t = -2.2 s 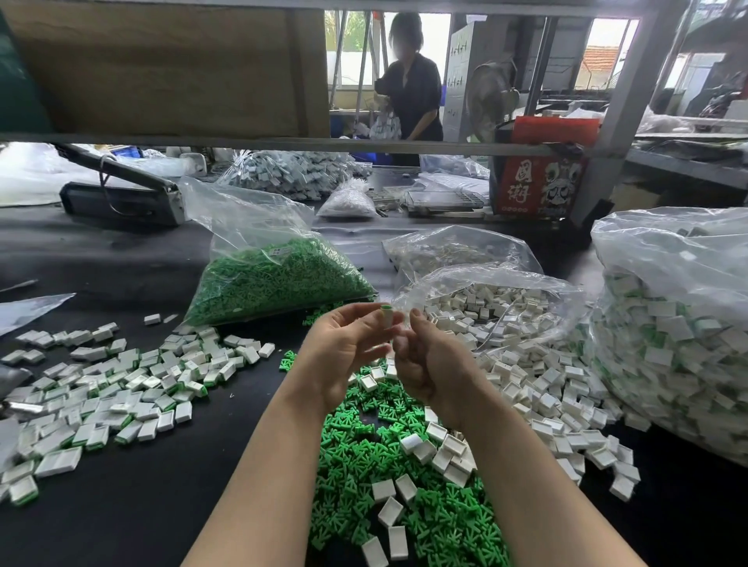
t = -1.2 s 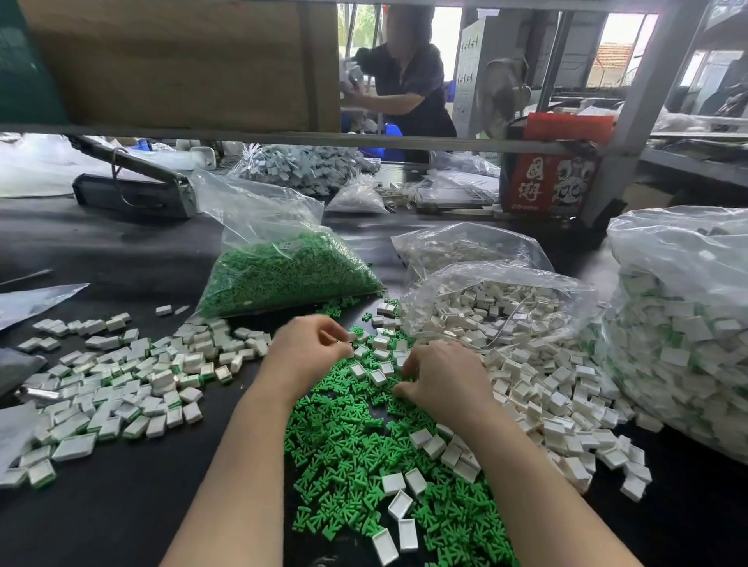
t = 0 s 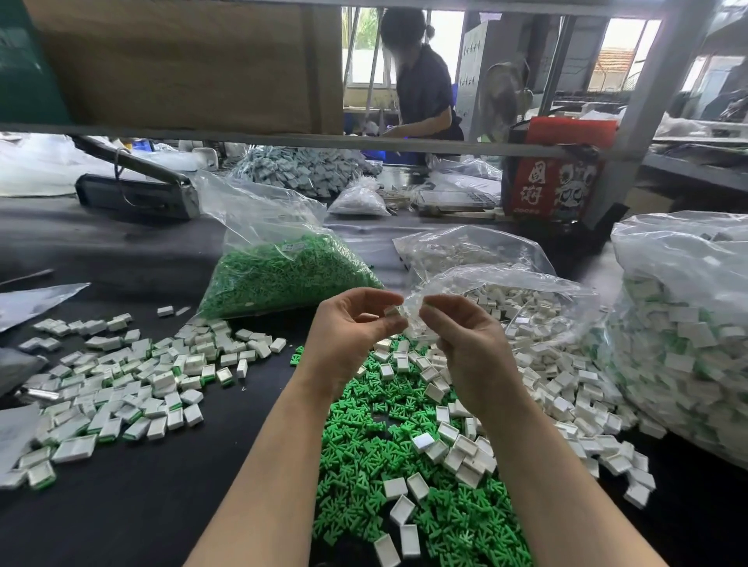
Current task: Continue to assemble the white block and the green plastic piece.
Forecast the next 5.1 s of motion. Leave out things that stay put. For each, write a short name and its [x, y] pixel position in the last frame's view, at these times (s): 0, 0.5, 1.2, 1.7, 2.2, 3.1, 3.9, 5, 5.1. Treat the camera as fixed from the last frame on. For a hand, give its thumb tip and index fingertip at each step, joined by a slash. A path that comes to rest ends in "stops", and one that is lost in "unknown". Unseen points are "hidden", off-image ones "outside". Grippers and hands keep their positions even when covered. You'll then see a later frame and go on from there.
white plastic block: [394, 312] [398, 308] [404, 312] [401, 316] [400, 328] [401, 338] hidden [410, 315] [409, 315]
green plastic piece: [417, 311] [418, 307] [413, 309] [408, 314] [407, 328] [407, 338] hidden [413, 310] [412, 310]
left hand: [411, 322]/[405, 300] [411, 318]/[404, 301] [414, 319]/[407, 314] [406, 323]/[401, 317] [401, 324]/[403, 350] [403, 340]/[413, 356] [408, 325]/[419, 343] [415, 318]/[435, 318] [412, 319]/[434, 319]
right hand: [424, 314]/[425, 305] [424, 312]/[424, 305] [417, 314]/[418, 308] [412, 316]/[412, 312] [412, 323]/[416, 344] [406, 345]/[412, 363] [400, 339]/[403, 340] [417, 300]/[385, 329] [416, 301]/[381, 328]

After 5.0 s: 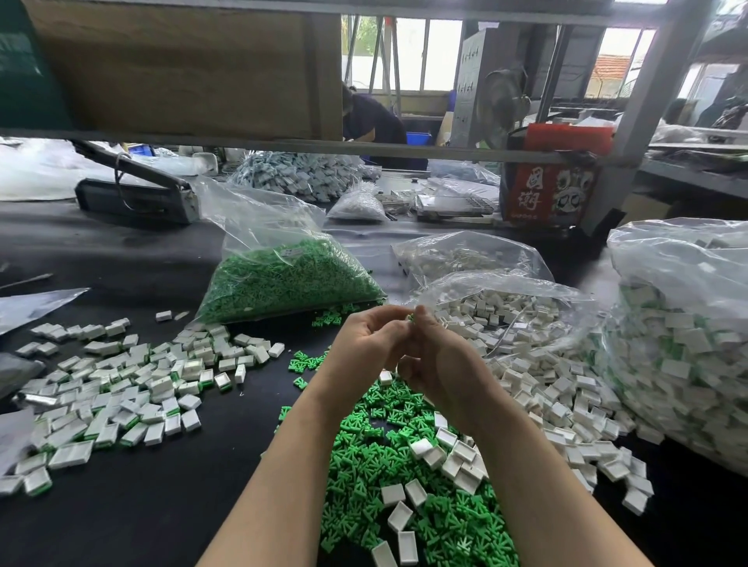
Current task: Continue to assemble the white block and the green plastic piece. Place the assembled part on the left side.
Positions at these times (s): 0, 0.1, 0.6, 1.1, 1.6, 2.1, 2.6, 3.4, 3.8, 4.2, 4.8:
white plastic block: [408, 320] [407, 320] hidden hidden hidden hidden [409, 307] [290, 329] hidden hidden hidden
green plastic piece: [410, 316] [409, 316] hidden hidden hidden hidden [405, 298] [295, 324] hidden hidden hidden
white plastic block: hidden hidden [322, 379] [322, 379] [322, 379] [322, 379] [322, 379] [322, 379] [322, 379] [322, 379] [355, 352]
left hand: [412, 324]/[433, 323] [409, 324]/[431, 324] [418, 318]/[439, 317] [418, 323]/[436, 320] [415, 322]/[433, 321] [412, 322]/[432, 322] [405, 308]/[426, 300] [304, 326]/[297, 325] [194, 368]/[184, 365] [306, 341]/[312, 341] [338, 367]/[334, 359]
right hand: [415, 306]/[383, 334] [414, 306]/[379, 333] [409, 315]/[389, 325] [402, 321]/[384, 331] [401, 320]/[380, 330] [401, 319]/[381, 331] [419, 306]/[395, 324] [442, 320]/[429, 335] [416, 350]/[419, 355] [392, 376]/[390, 377] [395, 381]/[395, 379]

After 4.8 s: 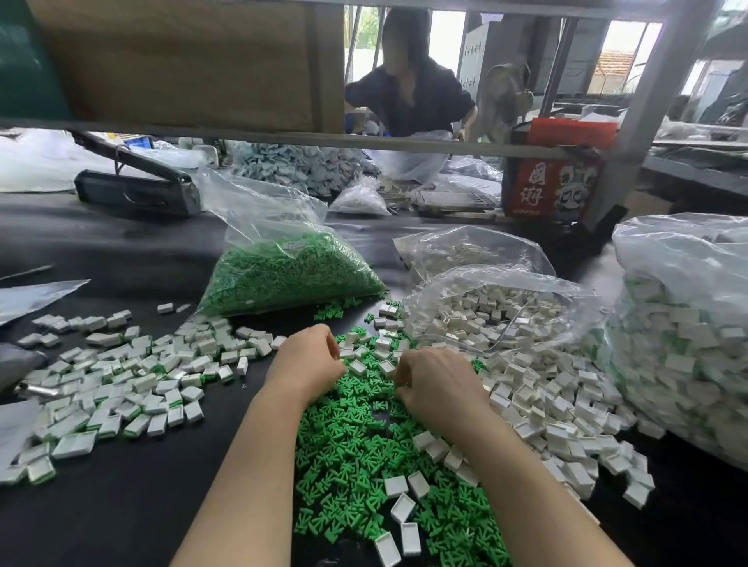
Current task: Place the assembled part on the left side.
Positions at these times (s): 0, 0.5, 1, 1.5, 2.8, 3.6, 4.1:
white plastic block: [359, 344] [396, 315] [397, 305] [395, 302] [405, 311] [407, 330] [408, 329]
green plastic piece: hidden [410, 311] [407, 309] [423, 304] [410, 309] [412, 330] [413, 330]
left hand: [340, 360]/[337, 353] [407, 320]/[402, 309] [406, 306]/[403, 296] [401, 307]/[398, 296] [411, 317]/[406, 310] [407, 330]/[409, 329] [407, 330]/[410, 326]
right hand: [398, 375]/[397, 372] [414, 322]/[414, 310] [412, 319]/[409, 298] [425, 306]/[421, 299] [417, 306]/[419, 306] [417, 319]/[417, 344] [414, 322]/[418, 345]

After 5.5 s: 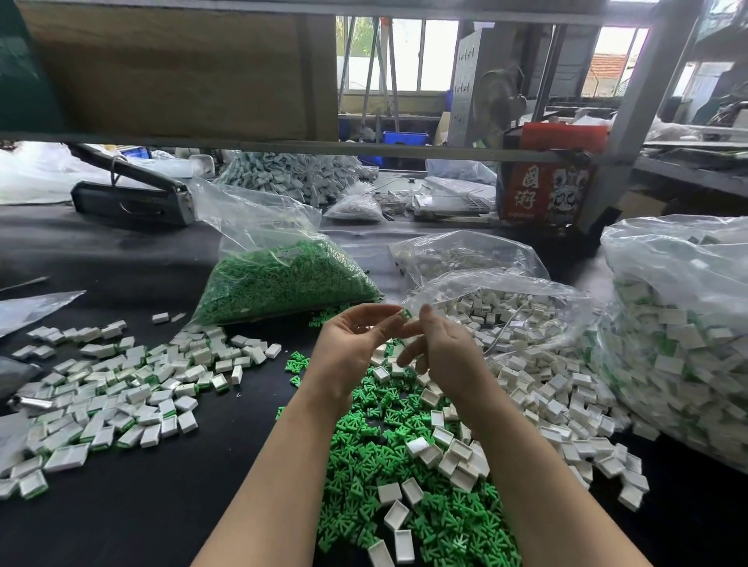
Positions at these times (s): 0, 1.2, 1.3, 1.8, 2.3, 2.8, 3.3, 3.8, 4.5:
white plastic block: [402, 319] hidden hidden hidden hidden hidden hidden [416, 308] hidden
green plastic piece: [406, 313] hidden hidden hidden hidden hidden hidden [416, 298] hidden
left hand: [407, 319]/[407, 314] [418, 313]/[423, 320] [419, 313]/[421, 323] [416, 313]/[421, 327] [413, 316]/[419, 330] [414, 316]/[420, 328] [423, 316]/[426, 326] [417, 306]/[425, 307] [237, 355]/[235, 351]
right hand: [423, 308]/[397, 336] [416, 304]/[384, 321] [415, 306]/[386, 331] [411, 310]/[397, 341] [409, 311]/[399, 343] [409, 313]/[405, 347] [408, 315]/[401, 346] [422, 300]/[397, 319] [402, 354]/[402, 359]

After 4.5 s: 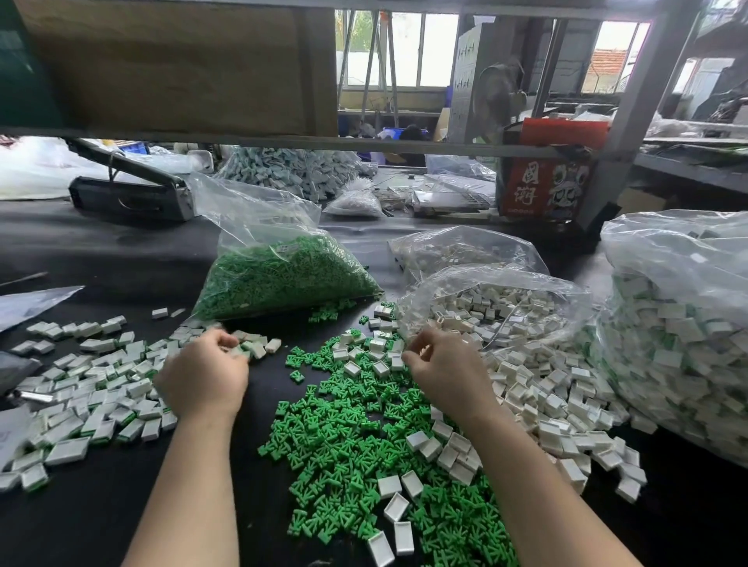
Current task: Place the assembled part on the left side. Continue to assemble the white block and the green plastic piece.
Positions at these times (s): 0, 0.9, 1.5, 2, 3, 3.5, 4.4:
white plastic block: [352, 368] [357, 348] [361, 334] [366, 333] [392, 331] [392, 328] [394, 318]
left hand: [238, 350]/[235, 346] [352, 369]/[349, 366] [372, 338]/[368, 330] [376, 341]/[376, 329] [400, 335]/[390, 326] [397, 337]/[394, 321] [399, 327]/[398, 312]
right hand: [403, 349]/[402, 353] [360, 400]/[362, 378] [396, 372]/[391, 371] [377, 403]/[392, 389] [393, 335]/[397, 318] [397, 340]/[399, 315] [407, 321]/[408, 318]

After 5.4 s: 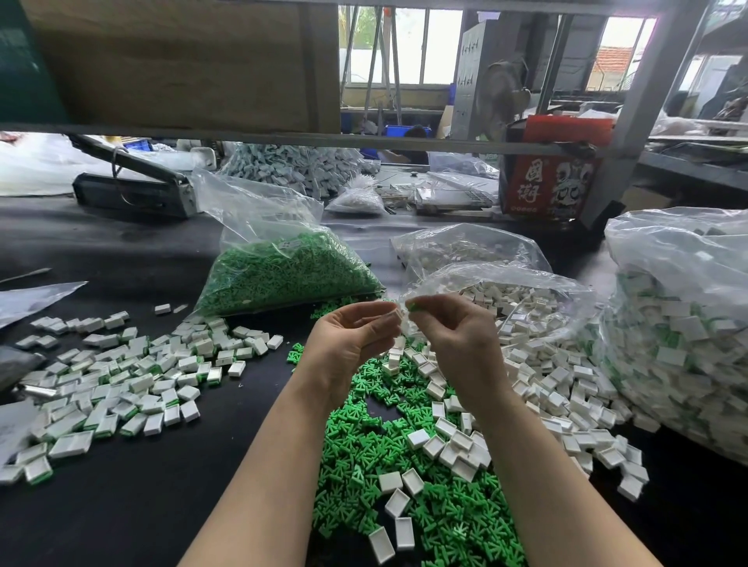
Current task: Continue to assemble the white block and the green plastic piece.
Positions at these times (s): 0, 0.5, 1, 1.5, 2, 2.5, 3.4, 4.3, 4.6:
white plastic block: [399, 312] [395, 314] [399, 314] [404, 312] [401, 319] [396, 324] [381, 313] [391, 326] [390, 329]
green plastic piece: [410, 305] [402, 311] [405, 310] [411, 309] [407, 319] [402, 321] [415, 301] [398, 326] [396, 328]
left hand: [399, 322]/[399, 308] [398, 323]/[398, 310] [402, 322]/[402, 311] [409, 316]/[407, 307] [407, 325]/[406, 316] [398, 330]/[400, 319] [381, 322]/[384, 313] [397, 335]/[395, 323] [394, 337]/[394, 325]
right hand: [415, 313]/[407, 301] [406, 318]/[404, 308] [406, 315]/[408, 303] [415, 307]/[415, 301] [407, 321]/[407, 315] [402, 326]/[403, 321] [421, 305]/[423, 295] [399, 327]/[406, 335] [398, 330]/[403, 335]

